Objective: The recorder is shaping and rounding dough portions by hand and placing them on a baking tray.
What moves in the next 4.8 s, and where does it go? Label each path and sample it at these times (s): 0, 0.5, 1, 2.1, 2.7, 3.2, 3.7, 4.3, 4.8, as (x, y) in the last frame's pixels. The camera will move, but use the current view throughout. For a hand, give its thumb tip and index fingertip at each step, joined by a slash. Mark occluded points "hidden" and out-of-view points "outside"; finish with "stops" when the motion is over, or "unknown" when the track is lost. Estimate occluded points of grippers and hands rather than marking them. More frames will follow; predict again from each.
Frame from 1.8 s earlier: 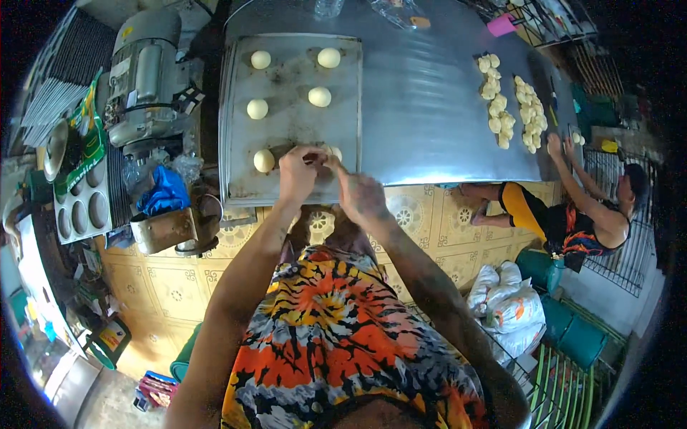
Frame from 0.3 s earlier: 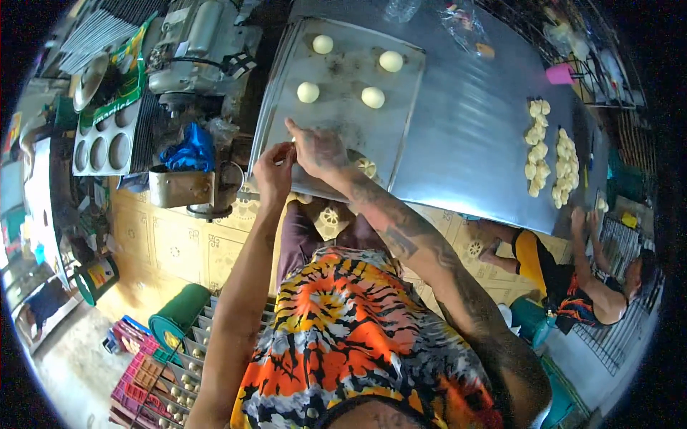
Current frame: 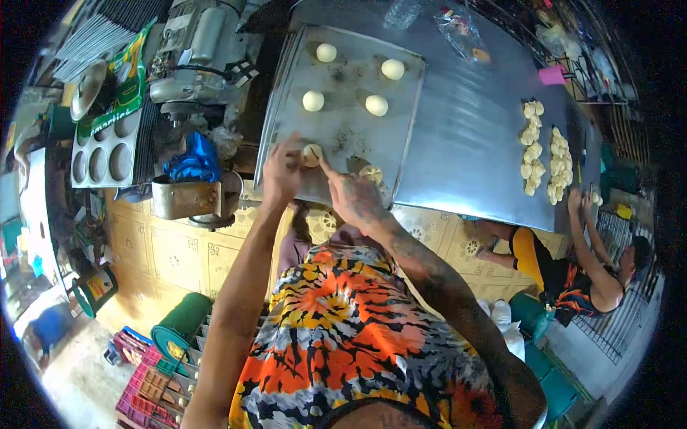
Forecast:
red-handled knife: (335, 180) (329, 202) (323, 223) hidden (325, 149) (355, 140) (383, 133) (397, 193) (405, 94)
left hand: (302, 164)/(302, 149) (299, 173)/(306, 157) (298, 172)/(305, 159) (308, 115)/(310, 105) (302, 120)/(304, 111) (353, 113)/(357, 98) (356, 119)/(360, 108) (359, 112)/(364, 102) (375, 76)/(379, 67)
right hand: (335, 182)/(325, 160) (325, 171)/(320, 146) (320, 178)/(319, 152) (329, 126)/(320, 103) (336, 166)/(332, 140) (387, 137)/(380, 107) (381, 150)/(379, 127) (384, 155)/(383, 128) (405, 103)/(399, 79)

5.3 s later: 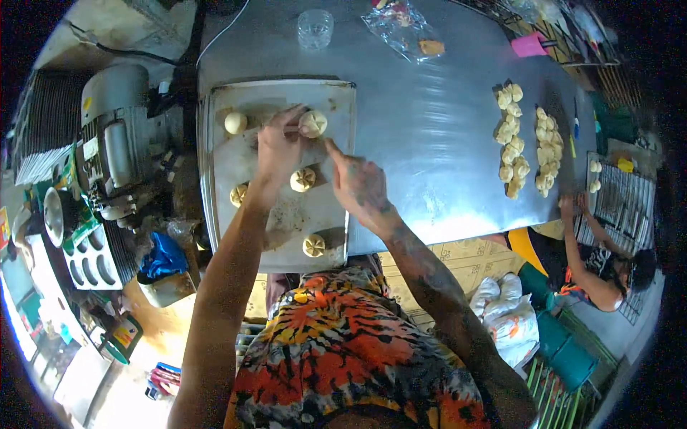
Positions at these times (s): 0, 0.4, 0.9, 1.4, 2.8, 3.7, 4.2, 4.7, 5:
red-handled knife: (331, 148) (334, 232) (290, 188) (250, 149) (400, 84) stops
dough ball: hidden hidden hidden hidden hidden (486, 179) (349, 223) (361, 186) (363, 224)
dough ball: hidden hidden hidden hidden hidden (532, 187) (474, 205) (472, 179) (471, 215)
left hand: (301, 134)/(303, 120) (296, 135)/(298, 121) (228, 135)/(229, 121) (233, 140)/(233, 126) (290, 247)/(290, 238) (476, 168)/(476, 160) (363, 209)/(357, 209) (378, 177)/(369, 167) (378, 205)/(371, 200)
right hand: (337, 158)/(327, 131) (319, 177)/(310, 147) (263, 140)/(248, 121) (268, 158)/(253, 137) (402, 172)/(401, 156) (534, 190)/(537, 181) (465, 198)/(470, 190) (464, 167)/(468, 159) (457, 202)/(460, 194)

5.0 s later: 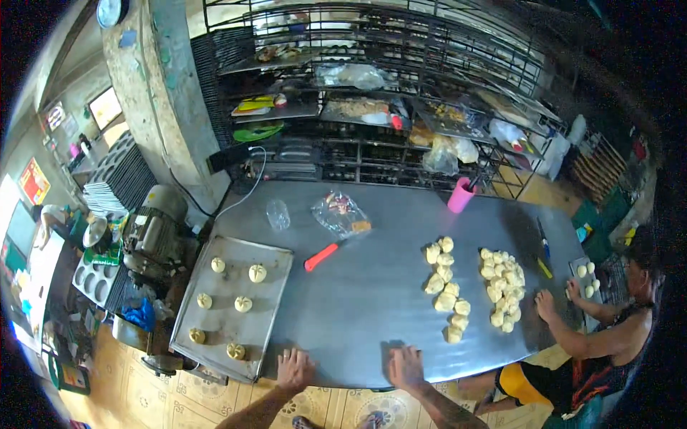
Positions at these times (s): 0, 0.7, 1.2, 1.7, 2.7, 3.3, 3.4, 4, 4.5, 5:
dough ball: (295, 367) (307, 316) (307, 316) (304, 311) (313, 300) (320, 324) (327, 309) (361, 315) (229, 323) (213, 322)
dough ball: (405, 365) (403, 321) (402, 316) (406, 315) (396, 307) (399, 319) (392, 302) (379, 303) (226, 279) (217, 279)
left hand: (312, 355)/(305, 348) (319, 312)/(314, 307) (320, 315)/(316, 311) (315, 312)/(309, 305) (321, 297)/(318, 295) (332, 318)/(327, 313) (339, 309)/(335, 302) (361, 328)/(361, 315) (242, 331)/(237, 316) (228, 340)/(222, 328)
right hand: (388, 354)/(389, 345) (393, 320)/(393, 311) (391, 318)/(394, 310) (395, 317)/(396, 308) (387, 310)/(389, 300) (386, 317)/(387, 309) (380, 307)/(380, 299) (373, 307)/(374, 299) (242, 293)/(242, 278) (324, 259)/(331, 253)

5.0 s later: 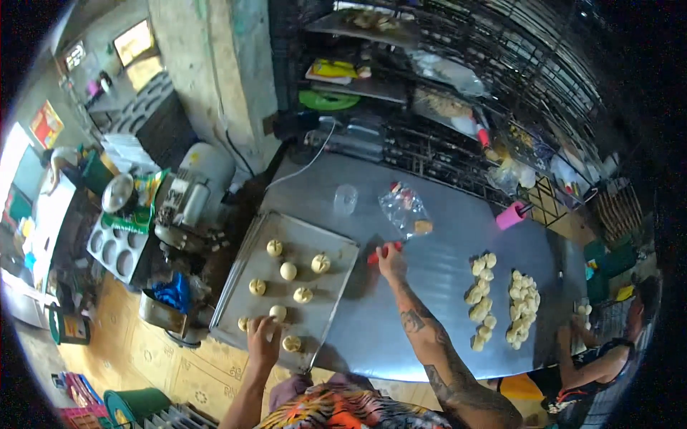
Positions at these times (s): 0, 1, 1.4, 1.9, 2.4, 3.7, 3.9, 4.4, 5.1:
red-handled knife: (384, 252) (303, 370) hidden hidden hidden hidden (285, 312) (368, 319) (391, 265)
left hand: (284, 329)/(279, 317) (277, 314)/(283, 304) (269, 315)/(278, 306) (274, 314)/(282, 309) (272, 320)/(277, 313) (281, 274)/(286, 268) (284, 280)/(289, 274) (234, 288)/(235, 282) (242, 332)/(250, 331)
right hand: (384, 249)/(390, 244) (308, 338)/(312, 319) (292, 316)/(294, 297) (286, 320)/(289, 303) (285, 327)/(290, 310) (293, 305)/(298, 285) (295, 284)/(300, 266) (366, 306)/(373, 299) (314, 352)/(319, 357)

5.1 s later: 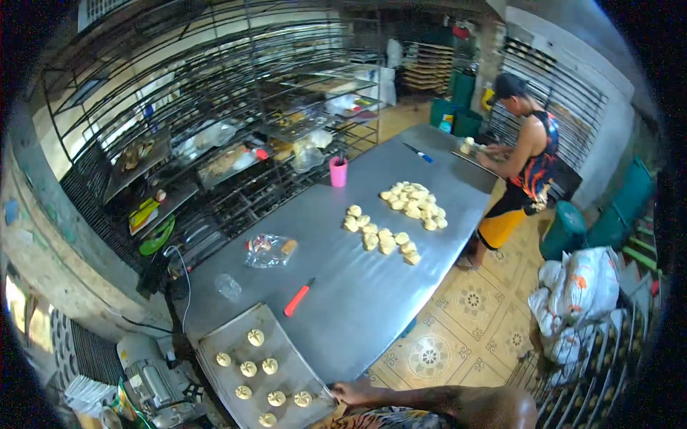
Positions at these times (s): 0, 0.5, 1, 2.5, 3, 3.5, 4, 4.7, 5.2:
stained metal baking tray: (264, 373) (268, 381) (316, 399) (562, 357) (565, 366) hidden hidden hidden hidden
dough ball: (276, 398) (279, 401) outside (568, 354) hidden hidden hidden hidden hidden
dough ball: (248, 369) (251, 379) (323, 400) (587, 350) hidden hidden hidden hidden hidden
dough ball: hidden hidden hidden hidden hidden hidden (413, 259) (398, 318) (336, 358)
dough ball: hidden hidden hidden hidden hidden hidden hidden (410, 297) (390, 288)
left hand: outside/(292, 428) outside outside (554, 353)/(554, 357) (562, 367)/(564, 365) (483, 350)/(484, 356) (407, 354)/(406, 357) (392, 313)/(387, 309) (326, 355)/(318, 351)
right hand: (334, 392)/(343, 391) (332, 393)/(339, 396) outside outside outside (530, 372)/(527, 372) (452, 292)/(448, 280) (403, 300)/(390, 291) (383, 295)/(376, 287)

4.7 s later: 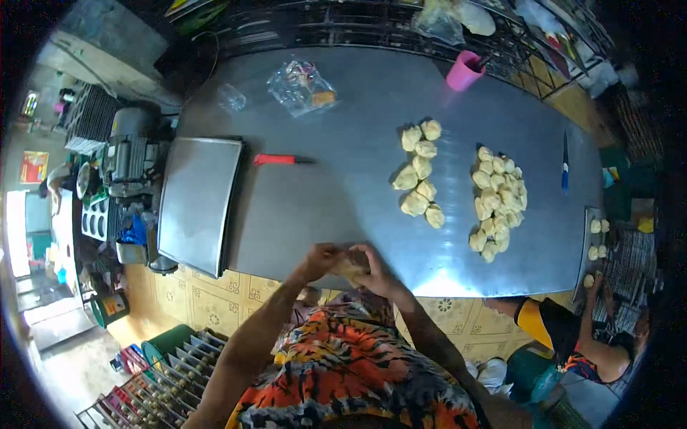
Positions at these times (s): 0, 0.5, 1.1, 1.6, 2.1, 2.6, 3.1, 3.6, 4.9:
dough ball: (341, 265) (267, 233) (267, 240) (268, 241) (265, 247) (260, 250) (262, 251) (256, 243) (276, 197)
dough ball: (357, 272) (370, 232) (355, 246) (358, 253) (359, 263) (363, 266) (366, 260) (364, 255) (344, 208)
left hand: (338, 258)/(342, 247) (260, 224)/(257, 216) (266, 232)/(264, 227) (264, 231)/(262, 224) (262, 232)/(259, 223) (264, 234)/(263, 226) (261, 234)/(261, 229) (257, 228)/(255, 227) (282, 186)/(276, 184)
right hand: (352, 265)/(349, 245) (354, 232)/(357, 218) (343, 237)/(340, 227) (345, 242)/(344, 232) (344, 249)/(340, 239) (348, 253)/(343, 243) (352, 248)/(348, 239) (350, 243)/(346, 235) (333, 197)/(332, 189)

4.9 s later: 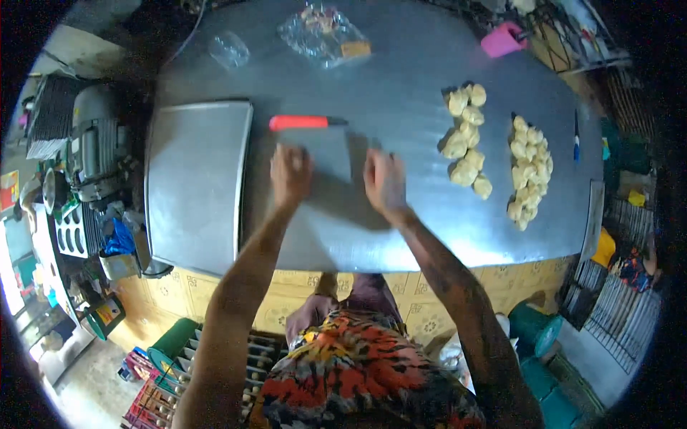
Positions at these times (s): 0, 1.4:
dough ball: (295, 167) (161, 146)
dough ball: (382, 176) (222, 137)
left hand: (304, 154)/(297, 151) (168, 150)/(151, 138)
right hand: (372, 164)/(372, 155) (304, 186)/(317, 152)

